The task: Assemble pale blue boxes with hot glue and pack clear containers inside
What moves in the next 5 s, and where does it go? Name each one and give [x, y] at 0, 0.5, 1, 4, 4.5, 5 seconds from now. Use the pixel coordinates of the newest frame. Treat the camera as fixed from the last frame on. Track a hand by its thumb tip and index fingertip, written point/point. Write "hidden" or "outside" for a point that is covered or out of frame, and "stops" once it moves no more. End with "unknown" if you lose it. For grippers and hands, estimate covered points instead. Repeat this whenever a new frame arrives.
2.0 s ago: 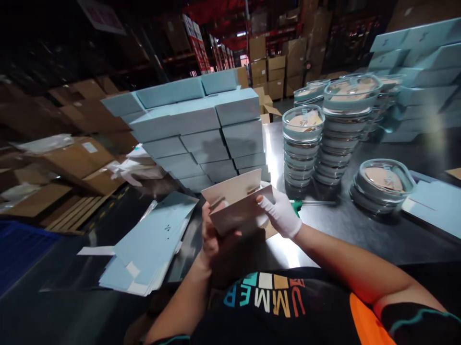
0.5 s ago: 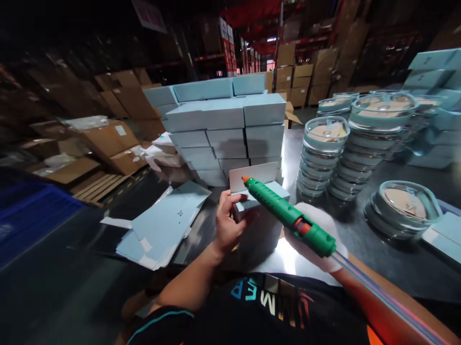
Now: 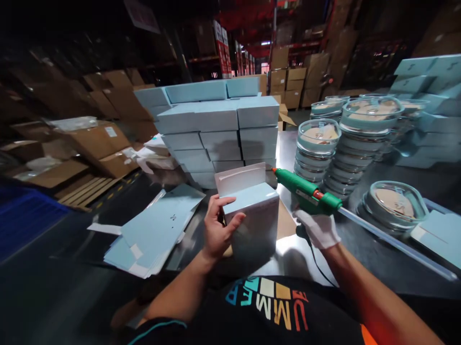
pale blue cardboard box: [251, 220] [255, 222] [256, 226] [279, 235] [262, 226] [262, 230]
green hot glue gun: [310, 193] [292, 226] [292, 240] stops
round clear container with pale blue lid: [395, 203] [395, 203] [395, 203] [395, 203] [263, 220] hidden
left hand: [243, 212]/[234, 202] [240, 214]/[236, 201] [242, 220]/[233, 204] [253, 243]/[245, 221] [251, 246]/[242, 220] [250, 241]/[244, 220]
right hand: [293, 207]/[292, 211] [291, 196]/[288, 203] [270, 220]/[271, 196] [299, 212]/[295, 196] [275, 232]/[279, 208] [286, 208]/[286, 207]

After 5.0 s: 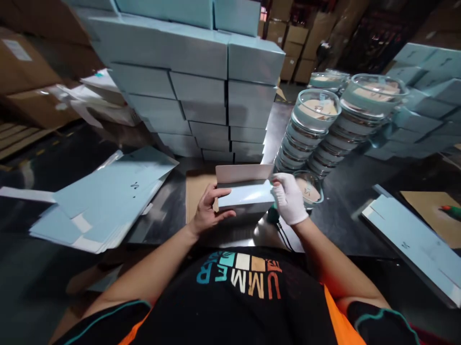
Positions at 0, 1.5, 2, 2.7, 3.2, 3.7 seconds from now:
pale blue cardboard box: [246, 204] [228, 194] [233, 193] [228, 198] [231, 200] [231, 202]
green hot glue gun: [273, 215] hidden hidden [261, 205] stops
left hand: [231, 215]/[226, 194] [216, 194]/[208, 182] [227, 200]/[218, 186] [214, 198]/[207, 183] [216, 207]/[206, 190] [220, 215]/[227, 209]

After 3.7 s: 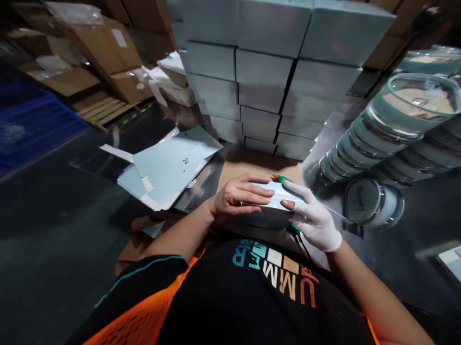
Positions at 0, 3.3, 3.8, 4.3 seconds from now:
pale blue cardboard box: [173, 165] [265, 204] [269, 193] [272, 202]
left hand: [259, 212]/[268, 208] [243, 205]/[247, 199] [261, 192]/[244, 157] [259, 204]/[252, 177]
right hand: [287, 215]/[278, 205] [334, 207]/[314, 176] [312, 216]/[314, 168] [315, 185]/[300, 180]

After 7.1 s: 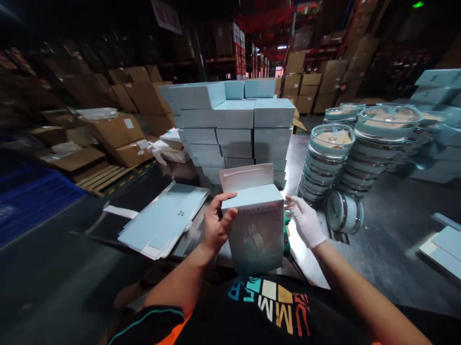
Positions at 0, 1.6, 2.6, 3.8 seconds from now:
pale blue cardboard box: [254, 225] [259, 229] [234, 170] [262, 231]
round clear container with pale blue lid: [345, 212] [345, 212] [344, 209] [263, 228]
left hand: [237, 208]/[235, 197] [250, 251]/[265, 226] [223, 192]/[194, 159] [249, 242]/[244, 223]
right hand: [288, 201]/[282, 202] [262, 251]/[280, 200] [329, 217]/[364, 202] [290, 237]/[290, 212]

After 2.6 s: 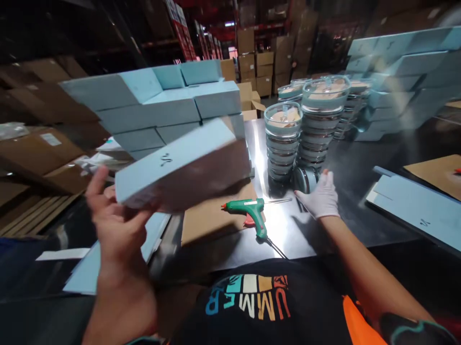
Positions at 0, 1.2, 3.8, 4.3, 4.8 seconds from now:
pale blue cardboard box: [184, 171] [231, 225] [222, 218] [226, 221] [238, 211]
green hot glue gun: [249, 211] hidden [261, 190] [246, 223] [246, 223]
round clear container with pale blue lid: [307, 181] [226, 223] hidden hidden hidden
left hand: [173, 199]/[123, 169] [223, 239]/[215, 221] [213, 218]/[204, 209] [215, 220]/[208, 209] unknown
right hand: [296, 192]/[321, 171] [256, 225]/[253, 199] [263, 203]/[265, 206] unknown

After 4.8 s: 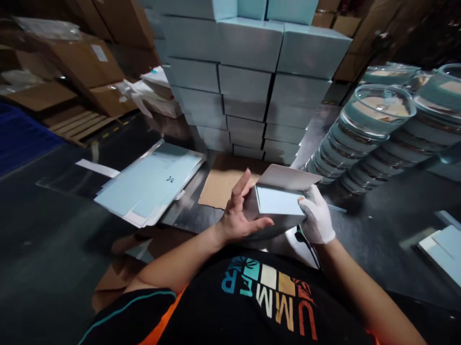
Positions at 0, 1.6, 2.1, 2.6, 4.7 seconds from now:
pale blue cardboard box: [281, 201] [267, 213] [273, 220] [303, 191] outside
pale blue cardboard box: [153, 182] [153, 182] [153, 182] [153, 182] [281, 196]
right hand: [296, 197]/[294, 182] [262, 224]/[279, 180] [270, 230]/[267, 209] [335, 187]/[335, 170] [319, 215]/[309, 174]

